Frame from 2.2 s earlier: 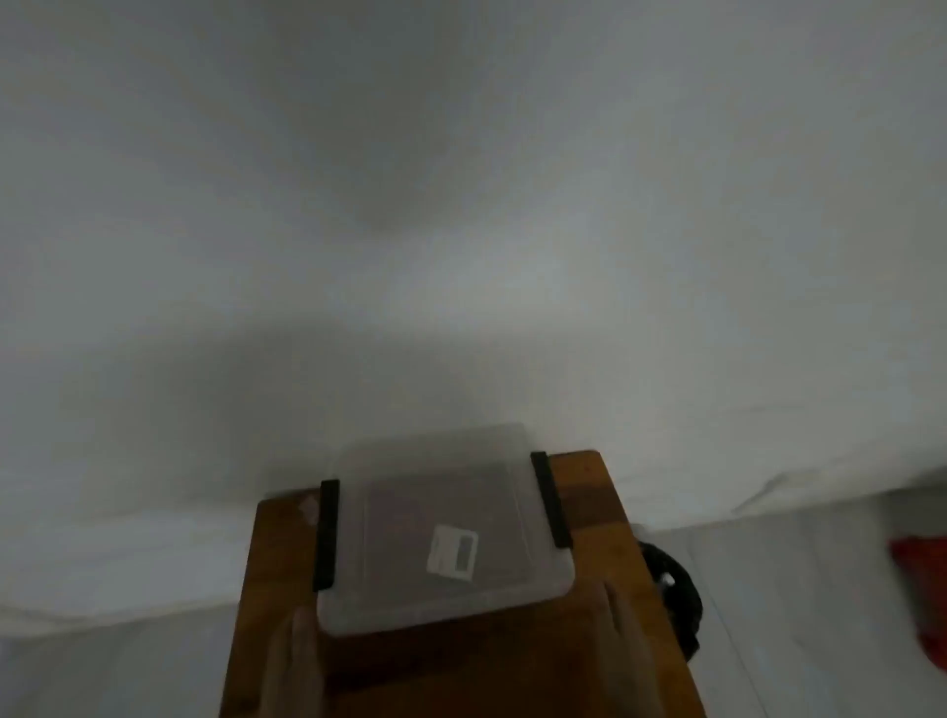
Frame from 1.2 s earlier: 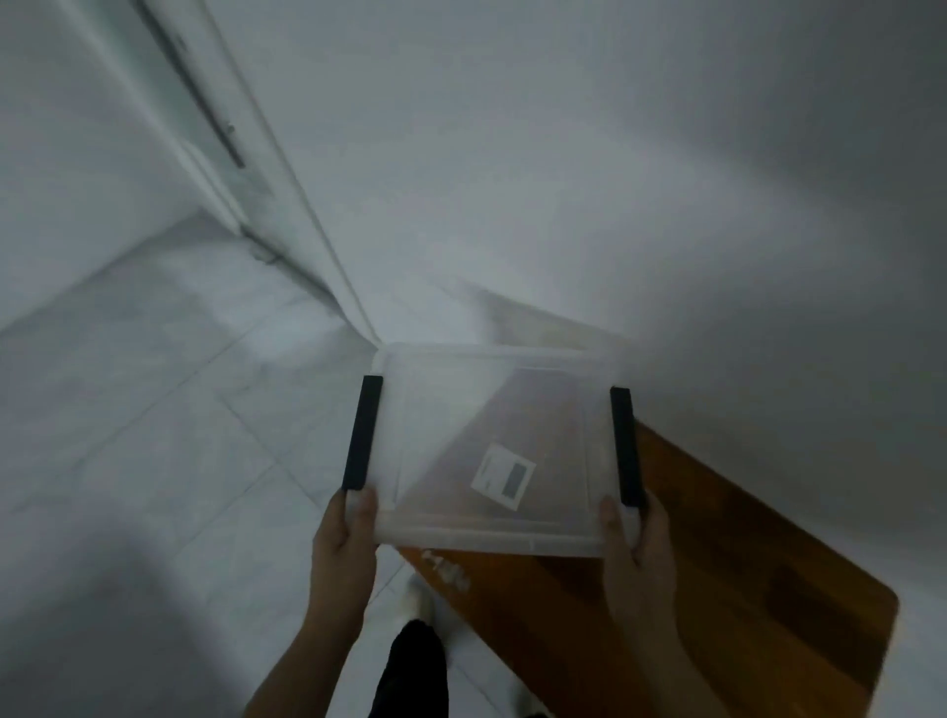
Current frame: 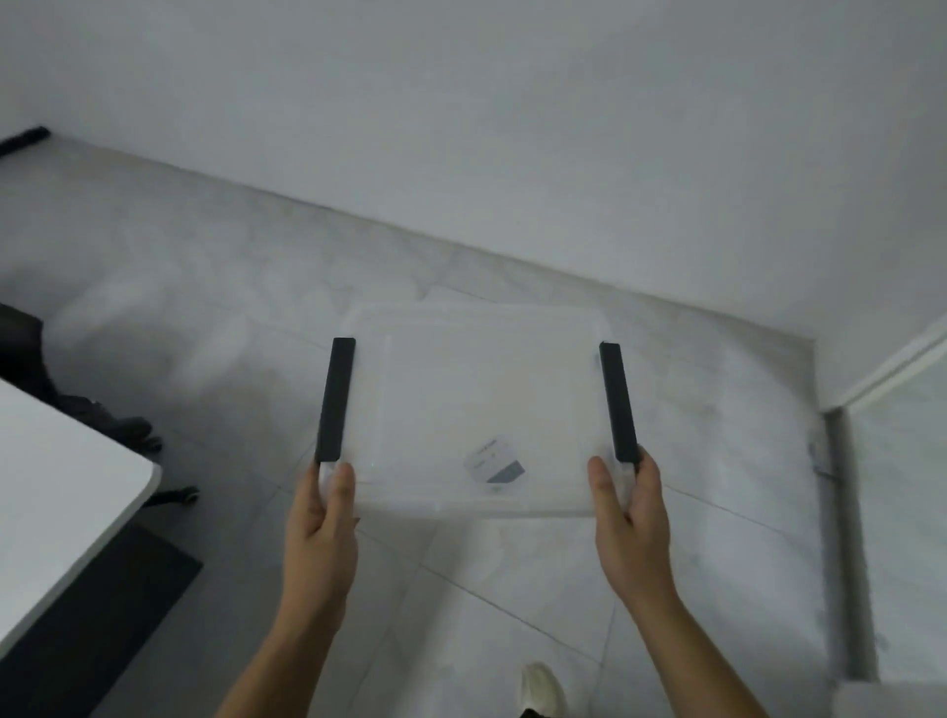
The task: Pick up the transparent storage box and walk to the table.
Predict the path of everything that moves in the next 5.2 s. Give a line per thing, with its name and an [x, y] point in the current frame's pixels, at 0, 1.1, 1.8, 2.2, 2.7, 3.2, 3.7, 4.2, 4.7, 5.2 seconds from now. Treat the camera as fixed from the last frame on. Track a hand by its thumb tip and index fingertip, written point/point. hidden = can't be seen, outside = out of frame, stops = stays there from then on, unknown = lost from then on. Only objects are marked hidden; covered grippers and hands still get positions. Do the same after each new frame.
transparent storage box with black latches: [476, 415] [150, 107] outside outside outside outside outside outside outside outside
transparent box lid: [476, 407] [150, 107] outside outside outside outside outside outside outside outside
small white remote control with display: [496, 465] [180, 132] [1, 82] outside outside outside outside outside outside outside
left hand: [340, 463]/[350, 445] [90, 119]/[92, 142] outside outside outside outside outside outside outside outside
right hand: [600, 462]/[616, 438] [208, 96]/[217, 94] [16, 46]/[24, 46] outside outside outside outside outside outside outside

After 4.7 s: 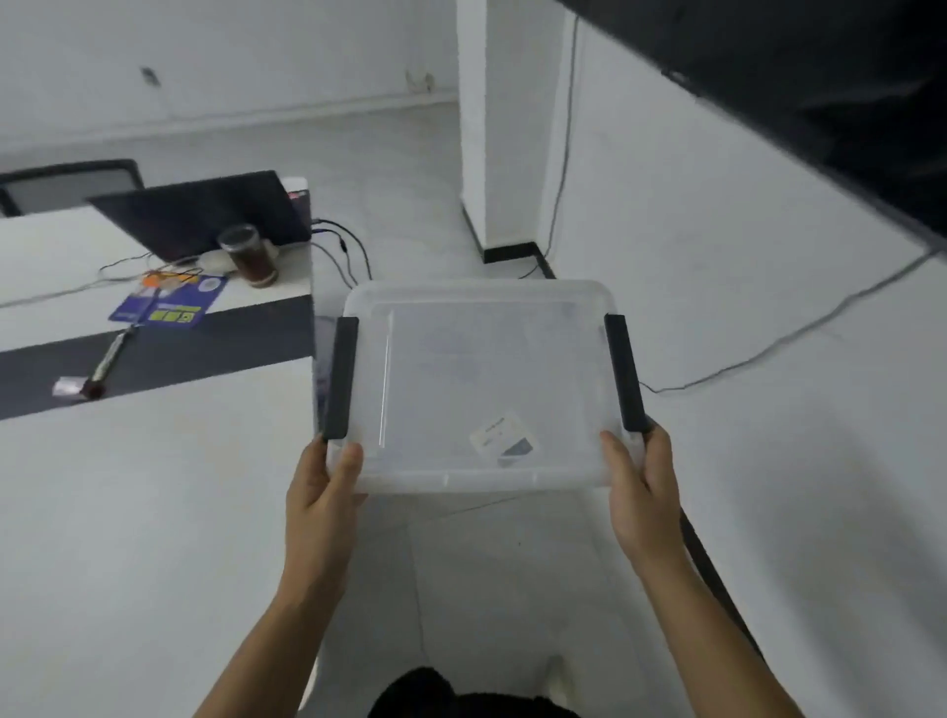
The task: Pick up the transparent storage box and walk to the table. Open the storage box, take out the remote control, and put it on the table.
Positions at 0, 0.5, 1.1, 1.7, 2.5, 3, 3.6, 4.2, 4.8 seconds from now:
transparent storage box with black latches: [482, 389] [267, 290] [155, 329] [117, 352] stops
transparent box lid: [482, 383] [267, 289] [154, 331] [114, 354] [110, 353] [109, 352] [263, 330] [264, 369] [264, 365]
small white remote control with display: [503, 441] [320, 328] [214, 348] [177, 365] stops
left hand: [354, 442]/[361, 428] [192, 368]/[189, 364] [139, 399]/[126, 409] [104, 420]/[100, 434] [51, 428]/[47, 448] [66, 407]/[52, 433] [228, 377]/[212, 381] [245, 414]/[249, 417] [150, 374]/[158, 403]
right hand: [610, 431]/[620, 410] [359, 273]/[365, 260] [221, 280]/[222, 276] [172, 297]/[160, 284] [159, 280]/[164, 285] [146, 287]/[155, 289] [291, 282]/[307, 282] [284, 327]/[291, 313] [138, 328]/[123, 333]

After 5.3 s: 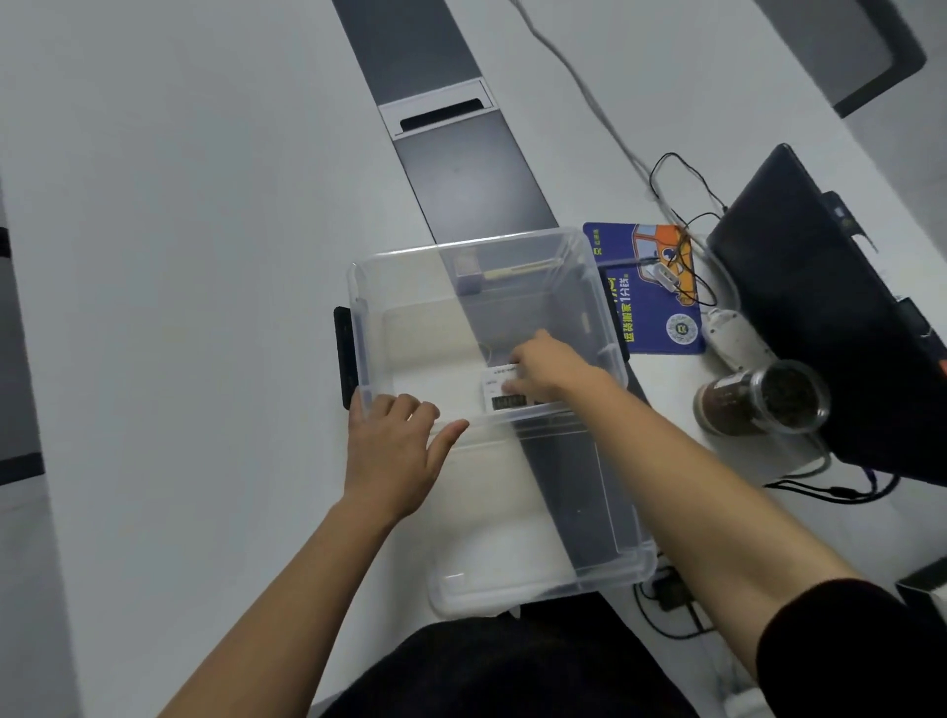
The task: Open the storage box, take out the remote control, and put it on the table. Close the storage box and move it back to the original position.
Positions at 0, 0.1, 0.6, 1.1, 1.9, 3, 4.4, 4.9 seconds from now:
small white remote control with display: [507, 389] [506, 388] [517, 404] [460, 440] [401, 485] [323, 513] [280, 523] [280, 523]
left hand: [455, 420]/[427, 429] [455, 419]/[429, 429] [435, 383]/[460, 406] [425, 442]/[433, 412] [377, 524]/[398, 511] [293, 537]/[310, 522] [420, 534]/[398, 507] [450, 537]/[402, 524]
right hand: [505, 387]/[515, 371] [504, 386]/[515, 373] [517, 428]/[525, 401] [503, 429]/[494, 397] [419, 485]/[409, 462] [338, 545]/[319, 515] [578, 509]/[612, 470] [613, 506]/[650, 487]

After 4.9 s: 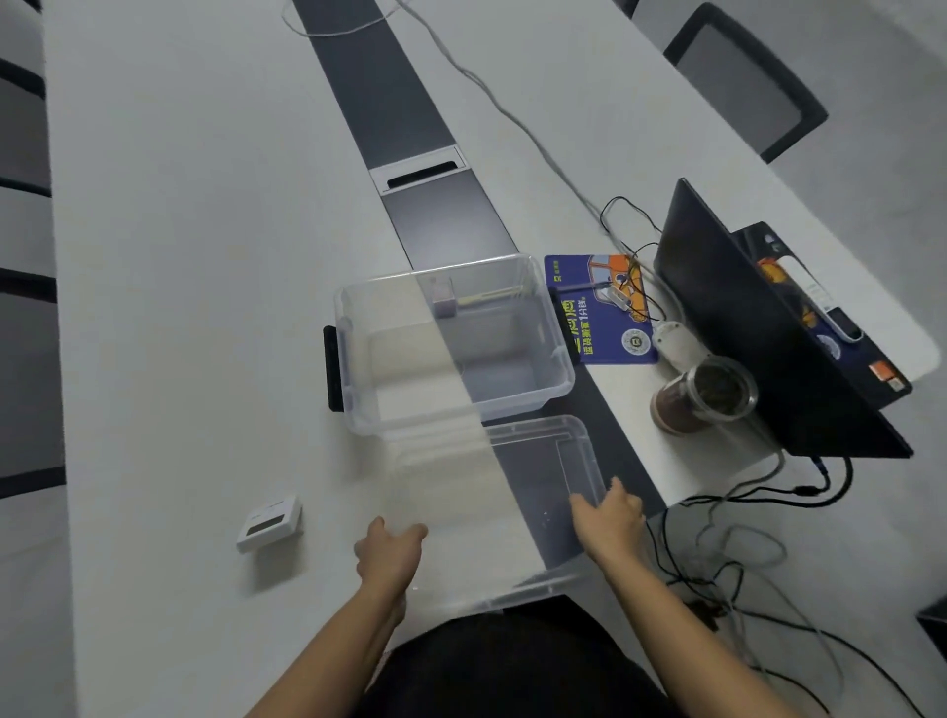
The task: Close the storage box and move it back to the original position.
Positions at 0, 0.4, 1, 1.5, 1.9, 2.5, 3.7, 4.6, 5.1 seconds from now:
transparent storage box with black latches: [451, 345] [451, 345] [445, 347] [457, 410] [456, 408] [457, 405] [339, 550] hidden outside
transparent box lid: [496, 517] [482, 456] [444, 341] [456, 406] [455, 403] [456, 401] [334, 557] hidden hidden
left hand: [422, 524]/[382, 520] [379, 502]/[358, 464] [352, 380]/[332, 338] [374, 445]/[332, 426] [385, 425]/[342, 437] [405, 432]/[348, 432] [246, 707]/outside unknown
right hand: [575, 496]/[611, 481] [590, 448]/[609, 420] [548, 338]/[556, 309] [556, 406]/[581, 372] [542, 398]/[601, 373] [527, 399]/[573, 383] [435, 471]/[428, 379] outside outside

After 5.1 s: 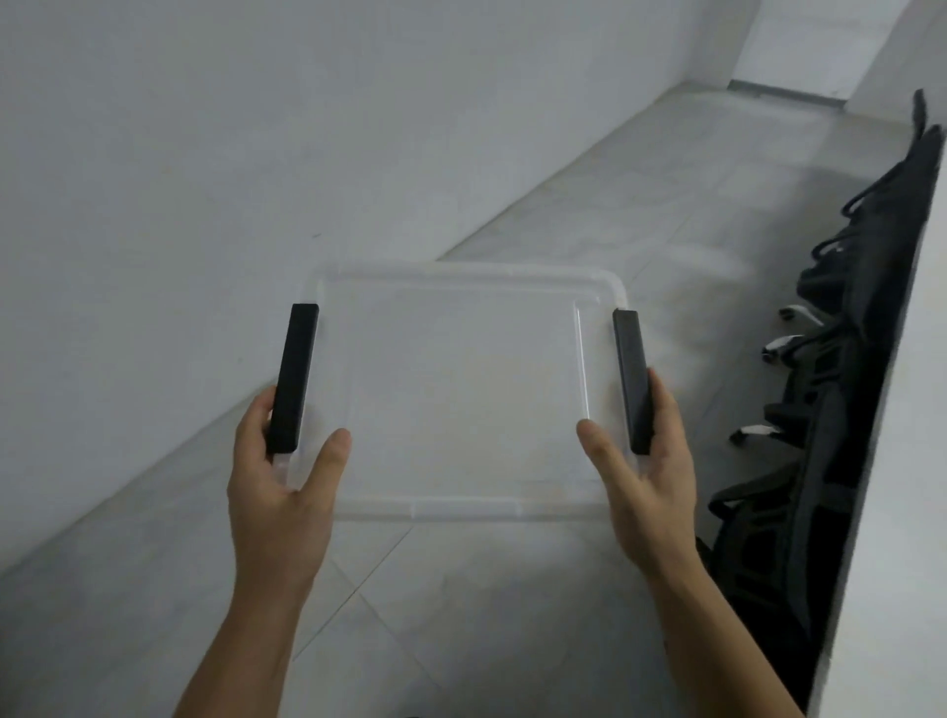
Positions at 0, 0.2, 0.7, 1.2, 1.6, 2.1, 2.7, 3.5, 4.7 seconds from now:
transparent storage box with black latches: [460, 395] [458, 280] [637, 145] [719, 45] [776, 5] outside outside outside outside
transparent box lid: [460, 389] [458, 276] [639, 142] [720, 43] [777, 3] outside outside outside outside
left hand: [343, 433]/[289, 385] [373, 304]/[338, 269] [574, 146]/[564, 120] [664, 54]/[655, 35] [728, 14]/outside outside outside outside outside
right hand: [588, 431]/[639, 368] [549, 304]/[596, 264] [690, 166]/[755, 163] [769, 55]/[814, 48] [815, 9]/[855, 6] outside outside outside outside

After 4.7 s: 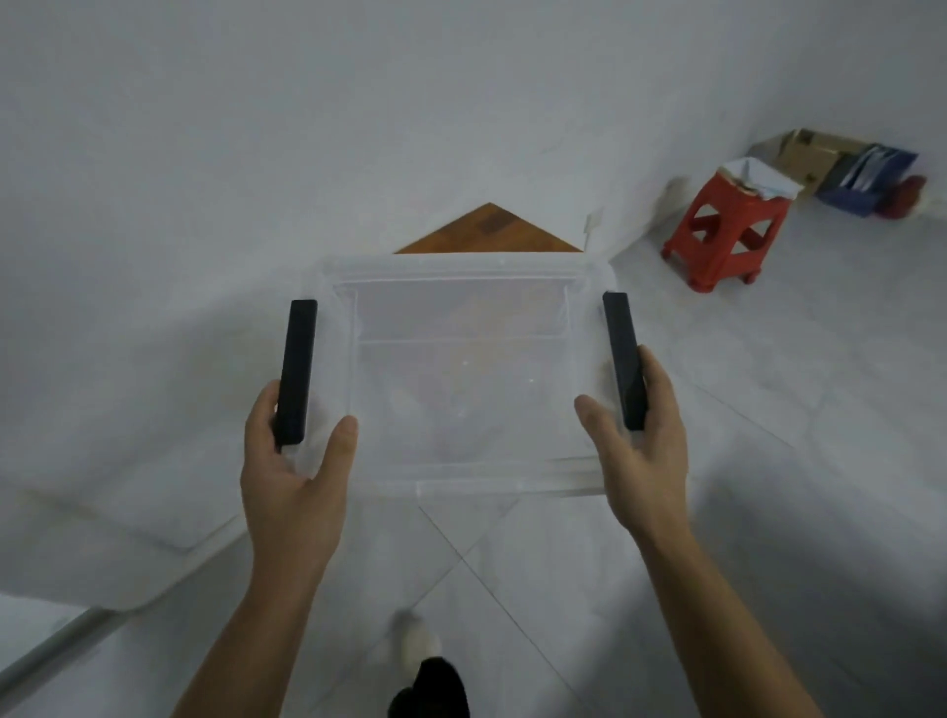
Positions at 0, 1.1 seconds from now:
transparent storage box with black latches: [462, 378] [456, 210]
transparent box lid: [462, 372] [455, 207]
left hand: [347, 420]/[287, 376] [430, 225]/[394, 234]
right hand: [589, 403]/[639, 345] [493, 197]/[503, 179]

